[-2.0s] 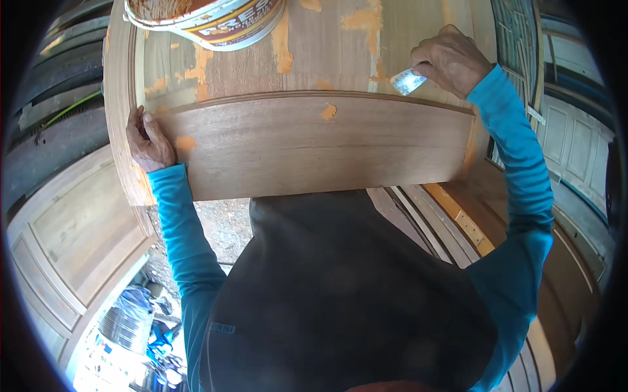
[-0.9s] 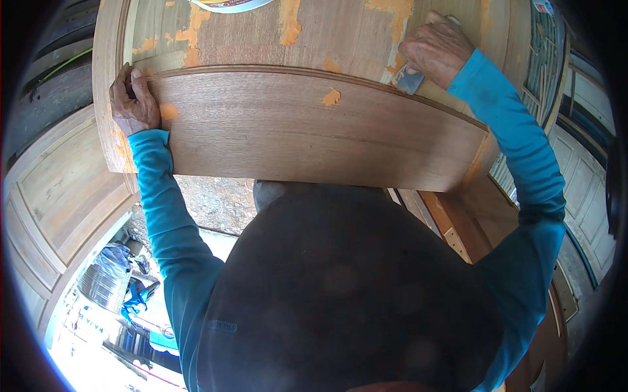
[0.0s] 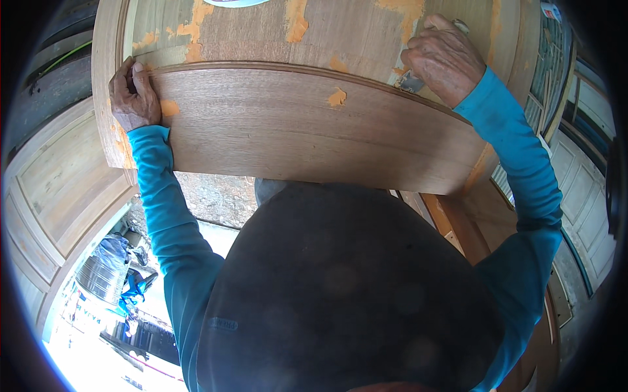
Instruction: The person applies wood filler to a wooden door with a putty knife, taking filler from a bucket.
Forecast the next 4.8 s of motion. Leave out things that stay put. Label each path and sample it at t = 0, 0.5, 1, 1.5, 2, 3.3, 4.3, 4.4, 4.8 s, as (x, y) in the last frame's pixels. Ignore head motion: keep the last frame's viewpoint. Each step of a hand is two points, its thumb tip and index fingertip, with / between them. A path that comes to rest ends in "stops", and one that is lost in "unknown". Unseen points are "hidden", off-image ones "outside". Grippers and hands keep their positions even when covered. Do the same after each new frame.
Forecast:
metal putty knife: (415, 79) (421, 75) (457, 74) (523, 84) (411, 99) (367, 69) (315, 42) (312, 47) (304, 47)
left hand: (140, 64)/(132, 59) (141, 63)/(133, 57) (144, 61)/(135, 55) (147, 63)/(138, 54) (151, 65)/(143, 55) (154, 65)/(146, 57) (137, 59)/(126, 51) (136, 70)/(126, 62) (137, 68)/(127, 61)
right hand: (419, 64)/(425, 67) (434, 61)/(433, 67) (470, 66)/(476, 61) (506, 65)/(521, 56) (402, 108)/(424, 95) (369, 81)/(374, 69) (322, 33)/(325, 23) (319, 35)/(320, 25) (304, 25)/(307, 25)

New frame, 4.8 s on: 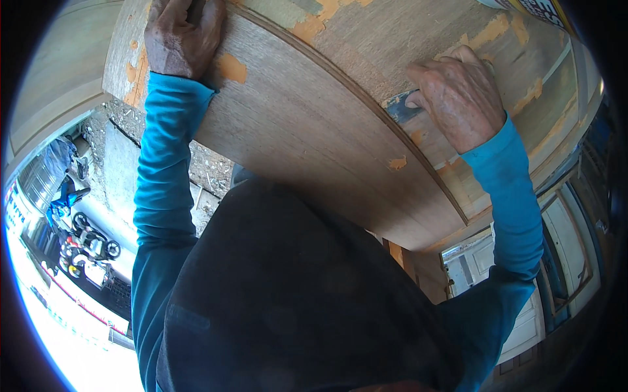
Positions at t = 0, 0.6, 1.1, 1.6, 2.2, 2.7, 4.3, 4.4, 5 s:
metal putty knife: (407, 105) (435, 107) (416, 127) (423, 144) (373, 224) (334, 199) (352, 185) (358, 181) (396, 131)
left hand: outside outside outside outside (231, 8)/outside outside outside stops
right hand: (422, 87)/(425, 90) (455, 104)/(461, 101) (418, 146)/(425, 111) (427, 152)/(423, 125) (362, 218)/(387, 209) (319, 196)/(345, 198) (345, 199)/(357, 177) (350, 196)/(363, 174) (381, 151)/(398, 137)

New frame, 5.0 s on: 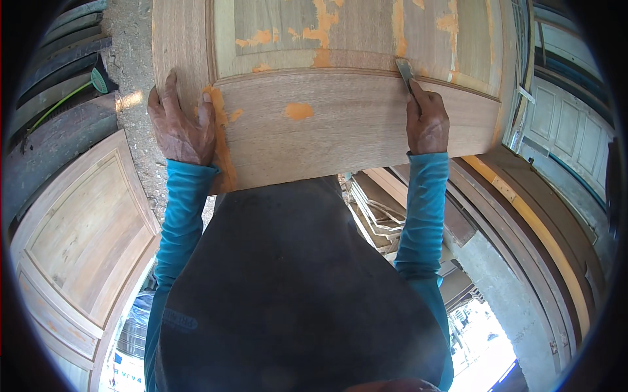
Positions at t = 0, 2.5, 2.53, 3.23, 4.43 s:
metal putty knife: (409, 80) (454, 176) (451, 178) (418, 201) (458, 179)
left hand: (204, 96)/(173, 71) (315, 178)/(308, 143) (317, 181)/(309, 147) (395, 169)/(415, 137) unknown
right hand: (412, 99)/(413, 82) (445, 183)/(454, 173) (440, 184)/(450, 175) (410, 207)/(422, 198) (451, 186)/(461, 178)

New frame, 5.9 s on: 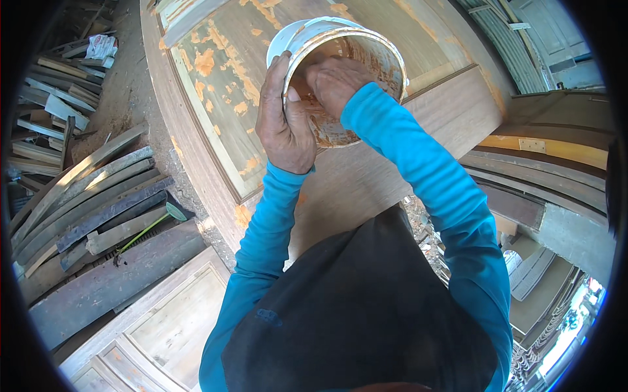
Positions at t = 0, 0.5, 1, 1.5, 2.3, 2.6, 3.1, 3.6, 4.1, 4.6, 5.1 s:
metal putty knife: hidden hidden (322, 82) (366, 97) (431, 125) (475, 139) (461, 130) (470, 126) (477, 123) (484, 118) (487, 118)
white wood filler bucket: (339, 80) (338, 79) (332, 78) (341, 76) (261, 64) (264, 61) (279, 49) stops
left hand: (292, 89)/(282, 58) (290, 93)/(281, 60) (281, 94)/(268, 64) (322, 108)/(315, 76) (204, 91)/(196, 78) (200, 73)/(198, 64) (216, 108)/(208, 105) (248, 127)/(231, 124) (254, 125)/(237, 120) stops
right hand: (319, 92)/(316, 86) (307, 97)/(309, 95) (335, 89)/(328, 93) (316, 104)/(312, 93) (438, 127)/(423, 107) (471, 146)/(467, 129) (469, 139)/(464, 128) (476, 134)/(471, 124) (481, 130)/(477, 118) (489, 125)/(485, 110) (490, 124)/(487, 111)

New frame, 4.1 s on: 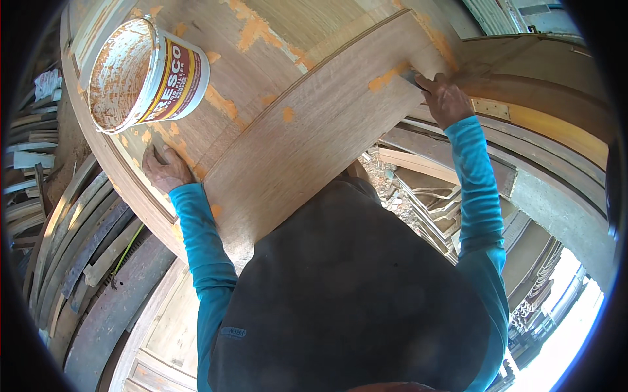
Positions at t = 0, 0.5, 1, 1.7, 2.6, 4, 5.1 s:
metal putty knife: (416, 79) (427, 71) (432, 71) (434, 68) (443, 49) (326, 144) (367, 112)
left hand: (165, 147)/(151, 146) (165, 147)/(151, 146) (166, 148)/(151, 146) (165, 148)/(150, 146) (165, 146)/(151, 144) (175, 137)/(155, 136) (169, 140)/(153, 138)
right hand: (422, 88)/(415, 74) (434, 79)/(428, 62) (435, 78)/(431, 63) (432, 68)/(432, 54) (436, 49)/(439, 46) (334, 160)/(330, 136) (374, 127)/(367, 106)

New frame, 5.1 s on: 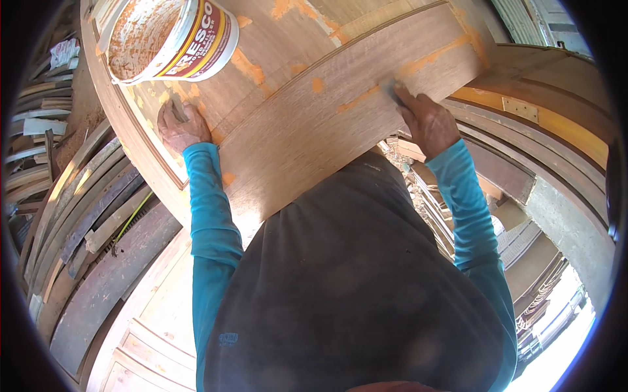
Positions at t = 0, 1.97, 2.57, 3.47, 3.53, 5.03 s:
metal putty knife: (397, 96) (308, 155) (337, 159) (328, 150) (322, 156) hidden
white wood filler bucket: (173, 39) (173, 39) (173, 39) (173, 39) (173, 39) (214, 51)
left hand: (187, 102)/(170, 99) (201, 94)/(178, 91) (202, 95)/(177, 91) (199, 94)/(178, 90) (167, 87)/(166, 81) (172, 110)/(138, 72)
right hand: (403, 112)/(398, 90) (311, 166)/(315, 151) (335, 173)/(338, 145) (334, 164)/(333, 139) (329, 170)/(326, 143) (228, 81)/(227, 72)

